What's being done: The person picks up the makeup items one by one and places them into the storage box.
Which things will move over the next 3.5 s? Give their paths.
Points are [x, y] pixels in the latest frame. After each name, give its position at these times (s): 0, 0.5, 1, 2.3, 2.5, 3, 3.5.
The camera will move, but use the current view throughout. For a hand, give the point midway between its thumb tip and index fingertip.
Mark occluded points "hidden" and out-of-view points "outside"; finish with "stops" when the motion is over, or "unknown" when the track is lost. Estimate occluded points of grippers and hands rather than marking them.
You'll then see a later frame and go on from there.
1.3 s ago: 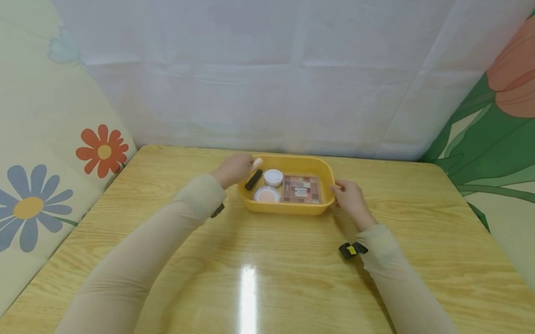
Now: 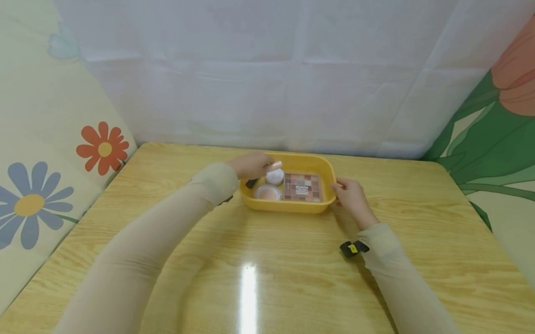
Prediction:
small pale pink makeup tube: [275, 166] [278, 167] [283, 168] [301, 168] [302, 169] [305, 170] [306, 171]
left hand: [275, 170] [279, 172] [280, 172] [296, 172] [298, 174] [302, 175] [303, 177]

